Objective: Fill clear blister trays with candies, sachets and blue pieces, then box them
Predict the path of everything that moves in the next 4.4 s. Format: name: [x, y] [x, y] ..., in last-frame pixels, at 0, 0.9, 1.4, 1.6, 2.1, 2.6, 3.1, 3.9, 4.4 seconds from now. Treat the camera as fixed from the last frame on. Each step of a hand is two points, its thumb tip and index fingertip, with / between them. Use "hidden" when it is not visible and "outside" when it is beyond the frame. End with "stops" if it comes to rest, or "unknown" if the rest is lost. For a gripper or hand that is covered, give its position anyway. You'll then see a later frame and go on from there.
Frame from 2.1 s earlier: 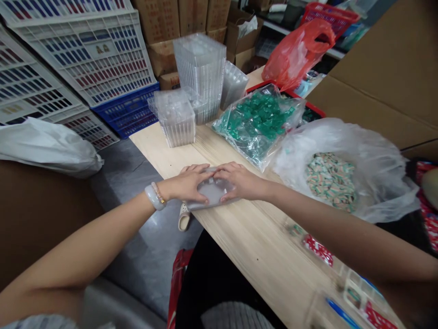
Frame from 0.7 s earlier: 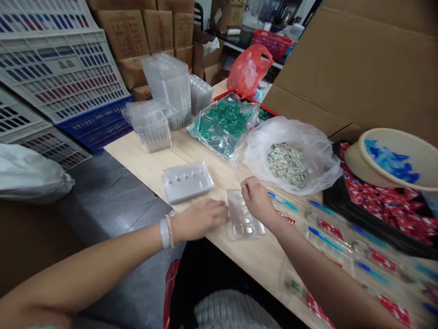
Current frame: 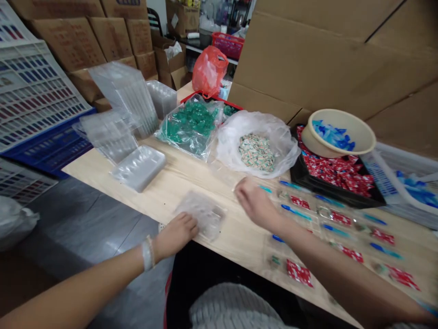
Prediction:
thin stack of clear blister trays: [201, 216] [186, 207] [187, 208] [189, 208] [183, 212] [184, 206] [178, 205] [171, 212] [130, 161]
clear blister tray: [227, 177] [213, 179] stops
clear blister tray: hidden hidden hidden hidden [193, 210] [225, 227] [222, 219] stops
left hand: [196, 231]/[196, 236] [184, 226]/[190, 202] [181, 227]/[183, 199] [181, 227]/[184, 206] [179, 214]/[180, 204] [182, 222]/[182, 197] [179, 222]/[181, 197] [174, 238]/[176, 200] [148, 181]/[137, 155]
right hand: [233, 190]/[232, 196] [197, 221]/[198, 219] [189, 227]/[189, 229] [189, 223]/[189, 224] [200, 221]/[198, 218] [214, 235]/[216, 228] [188, 218]/[191, 219] [188, 225]/[187, 226] [155, 163]/[150, 162]

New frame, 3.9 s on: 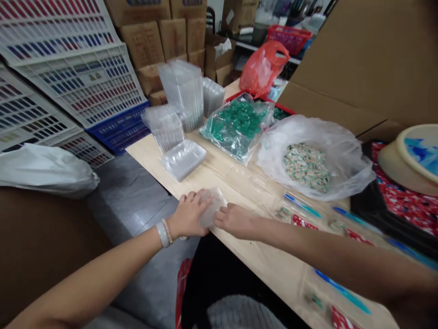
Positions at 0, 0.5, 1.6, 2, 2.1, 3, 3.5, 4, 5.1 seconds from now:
stack of clear blister trays: [183, 159] [182, 159] [184, 169] [185, 168] [185, 169] [184, 164] [186, 166] [184, 161] [166, 163]
thin stack of clear blister trays: [211, 207] [184, 153] hidden hidden hidden hidden hidden hidden hidden
clear blister tray: hidden hidden hidden hidden hidden hidden hidden [193, 156] [209, 172]
left hand: [207, 233]/[213, 196] [191, 172]/[185, 146] [188, 179]/[190, 155] [187, 178]/[190, 155] [187, 178]/[191, 155] [187, 174]/[192, 155] [186, 172]/[192, 156] [192, 170]/[192, 171] [193, 172]/[191, 156]
right hand: [222, 224]/[220, 224] [199, 157]/[194, 155] [195, 173]/[194, 172] [195, 172]/[194, 172] [195, 173]/[194, 175] [203, 173]/[201, 168] [203, 166]/[204, 164] [203, 164]/[202, 166] [214, 173]/[213, 173]

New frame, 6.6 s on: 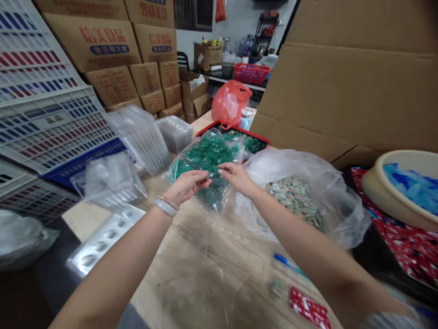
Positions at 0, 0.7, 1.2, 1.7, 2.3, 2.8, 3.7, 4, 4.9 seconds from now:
green candy: [208, 175] [247, 282] [245, 309] [235, 299] [235, 306] [246, 302] stops
green candy: [218, 169] [266, 295] [259, 327] [266, 320] [245, 301] outside [261, 318] [255, 309] [255, 309]
left hand: [209, 175]/[209, 176] [257, 312]/[247, 318] outside outside outside/[238, 325] outside [210, 273]/[215, 255] [201, 188]/[196, 176] [223, 196]/[224, 190]
right hand: [218, 171]/[215, 168] [271, 303]/[266, 289] outside/[254, 315] outside/[264, 325] [248, 311]/[246, 300] outside [257, 309]/[261, 285] [230, 180]/[224, 175] [232, 195]/[230, 188]

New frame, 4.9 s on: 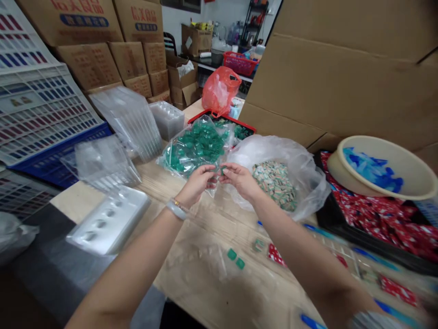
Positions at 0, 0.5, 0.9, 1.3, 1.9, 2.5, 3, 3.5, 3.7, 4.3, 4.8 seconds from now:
green candy: [216, 171] [252, 241] [263, 268] [249, 284] [224, 280] [253, 289] [252, 278] [251, 270] stops
green candy: [222, 171] [267, 244] [282, 279] [267, 299] [273, 289] [282, 290] [291, 290] [260, 279] [258, 273] [260, 280] [260, 280]
left hand: [216, 173]/[216, 168] [275, 252]/[270, 244] [286, 283]/[286, 272] [271, 297]/[275, 295] [235, 301]/[242, 280] [259, 311]/[257, 290] [305, 307]/[298, 290] [245, 298]/[250, 281] [245, 303]/[253, 283] [191, 182]/[190, 174] [193, 184]/[194, 178]
right hand: [223, 171]/[221, 166] [278, 254]/[272, 244] [298, 288]/[291, 278] [287, 313]/[279, 299] [271, 300]/[272, 298] [266, 309]/[258, 291] [301, 308]/[296, 291] [263, 287]/[262, 284] [261, 288]/[265, 286] [202, 174]/[199, 172] [195, 185]/[194, 180]

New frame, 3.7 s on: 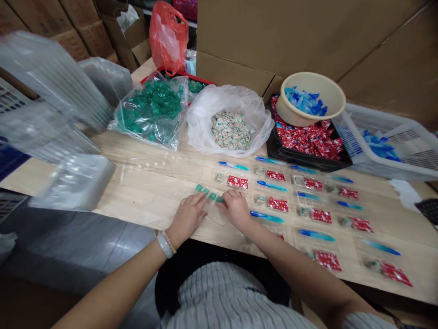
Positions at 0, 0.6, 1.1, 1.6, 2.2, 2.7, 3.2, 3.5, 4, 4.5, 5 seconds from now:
green candy: hidden hidden [151, 138] [159, 140] [208, 163] [228, 207] stops
green candy: hidden hidden hidden hidden hidden [165, 165] [180, 195] [182, 195] [189, 191] stops
left hand: [207, 216]/[212, 203] [151, 143]/[149, 137] [147, 140]/[147, 135] [160, 144]/[163, 136] [153, 134]/[152, 132] [163, 163]/[164, 158] [179, 198]/[182, 193] [178, 195]/[179, 199] [185, 198]/[187, 194] [186, 197]/[187, 204] [170, 203]/[173, 207]
right hand: [220, 206]/[223, 204] [157, 130]/[154, 130] [148, 139]/[148, 136] [156, 139]/[158, 140] [204, 164]/[205, 162] [228, 209]/[223, 206] [204, 204]/[200, 198] [182, 198]/[181, 193] [188, 189]/[191, 187] [188, 199]/[189, 192] [192, 192]/[193, 187]

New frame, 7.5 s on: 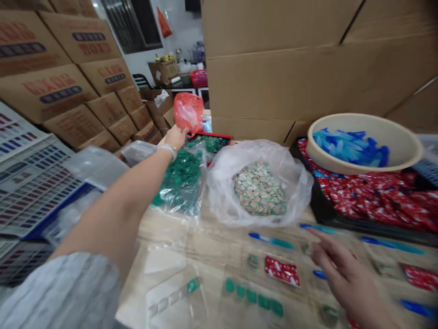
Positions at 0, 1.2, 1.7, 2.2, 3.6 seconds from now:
green candy: hidden [190, 264] [180, 297] [180, 305] [172, 298]
green candy: hidden [163, 293] [149, 324] [157, 307] [163, 301]
left hand: [189, 133]/[189, 140] [162, 287]/[166, 280] [151, 322]/[154, 311] [160, 306]/[160, 303] [152, 317]/[160, 295]
right hand: [311, 248]/[305, 230] [188, 259]/[187, 255] [180, 301]/[179, 294] [183, 312]/[180, 307] [169, 305]/[173, 289]

